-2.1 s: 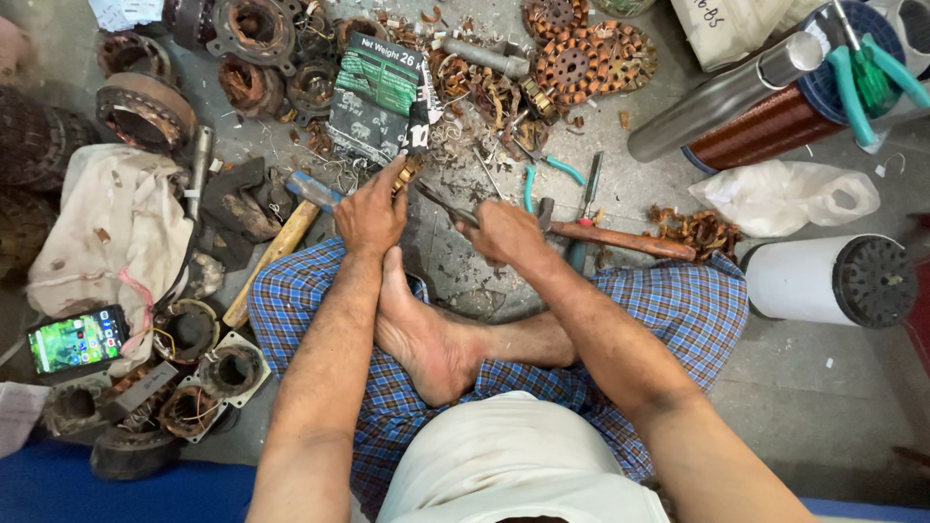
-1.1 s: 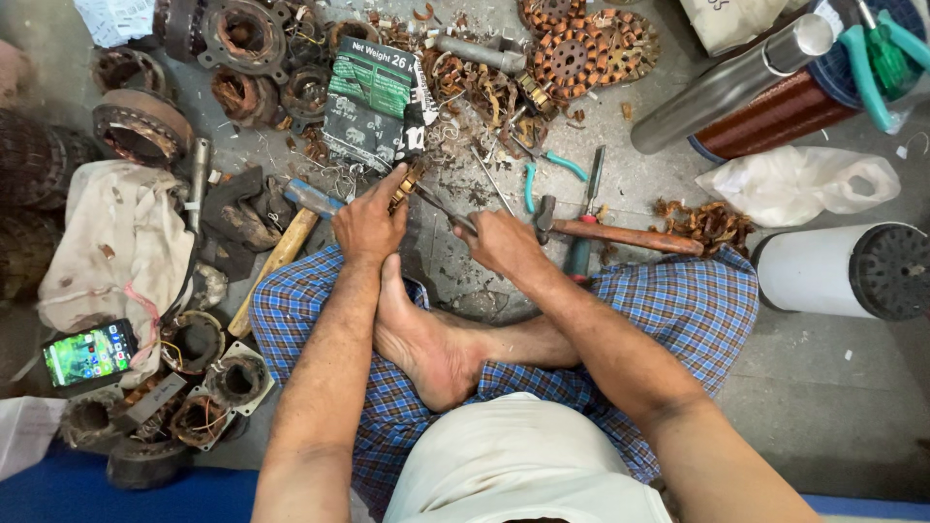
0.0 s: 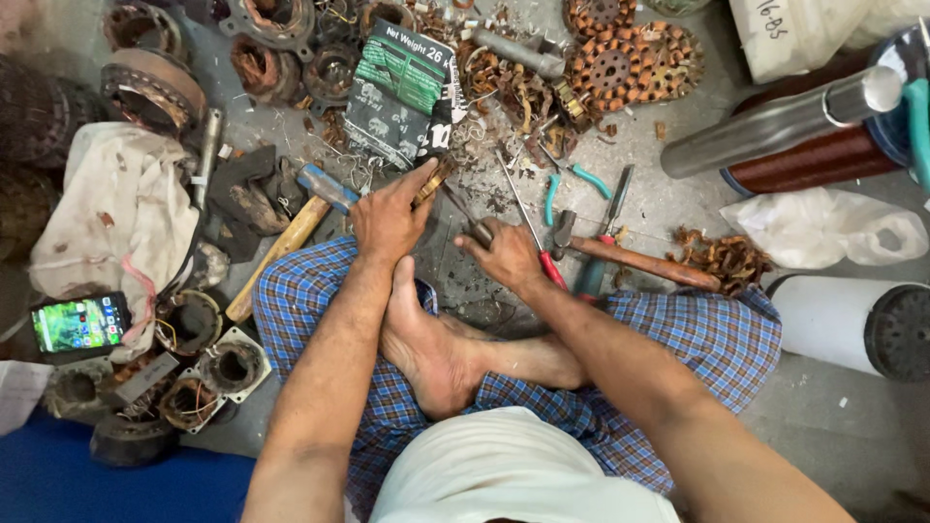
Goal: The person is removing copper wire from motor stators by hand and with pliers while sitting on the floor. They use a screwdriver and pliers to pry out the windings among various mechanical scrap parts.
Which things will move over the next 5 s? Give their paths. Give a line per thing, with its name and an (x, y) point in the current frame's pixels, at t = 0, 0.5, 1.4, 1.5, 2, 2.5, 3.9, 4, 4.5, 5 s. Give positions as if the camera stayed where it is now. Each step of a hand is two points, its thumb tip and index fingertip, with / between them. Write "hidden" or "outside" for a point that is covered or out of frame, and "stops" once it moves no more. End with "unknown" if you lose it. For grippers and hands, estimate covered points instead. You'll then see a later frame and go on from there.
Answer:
right hand: (454, 243)/(479, 236) (465, 229)/(480, 235) (453, 240)/(470, 227) (452, 247)/(475, 238) (466, 221)/(490, 218) (465, 239)/(479, 240) (459, 247)/(477, 247) (460, 247)/(477, 249) (451, 239)/(477, 206) (456, 233)/(476, 226)

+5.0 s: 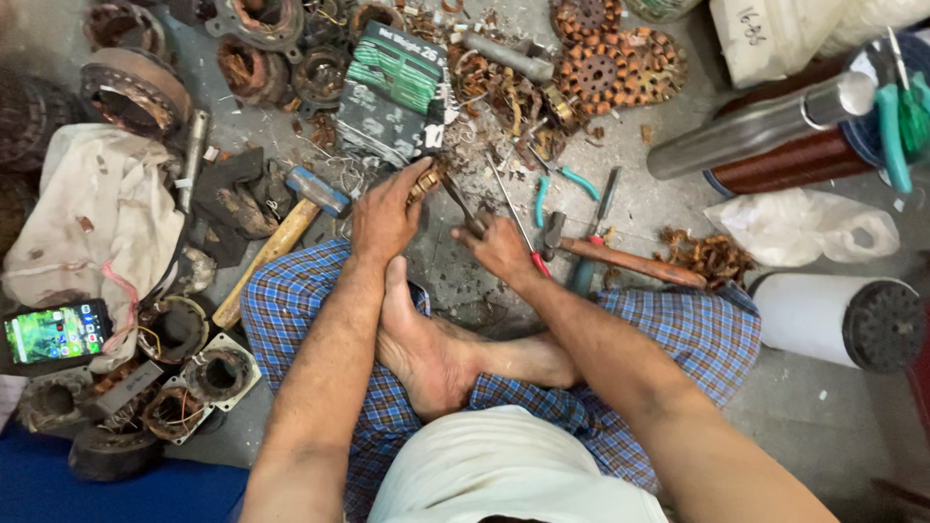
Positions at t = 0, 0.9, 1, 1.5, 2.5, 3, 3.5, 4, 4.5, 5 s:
right hand: (453, 234)/(472, 226) (474, 245)/(497, 257) (473, 248)/(493, 255) (465, 244)/(482, 235) (457, 243)/(480, 242) (470, 226)/(485, 244) (472, 234)/(479, 235) (451, 247)/(476, 232) (461, 228)/(486, 215) (469, 239)/(484, 258)

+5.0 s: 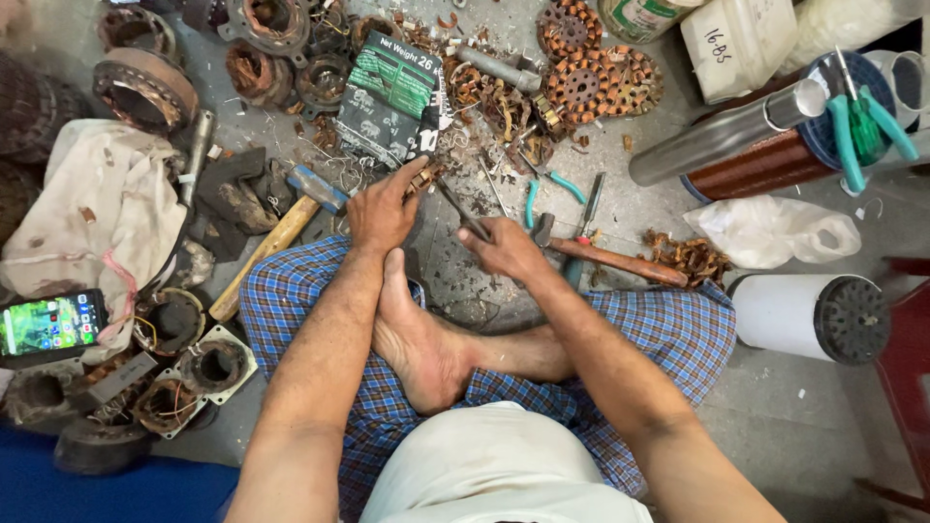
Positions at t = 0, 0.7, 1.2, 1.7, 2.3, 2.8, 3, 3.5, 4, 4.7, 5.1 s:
right hand: (459, 235)/(474, 254) (445, 237)/(463, 225) (447, 233)/(470, 220) (458, 239)/(466, 251) (439, 242)/(460, 224) (451, 228)/(470, 227) (446, 237)/(472, 228) (453, 237)/(475, 223) (465, 236)/(473, 247) (462, 241)/(479, 248) (459, 235)/(469, 218)

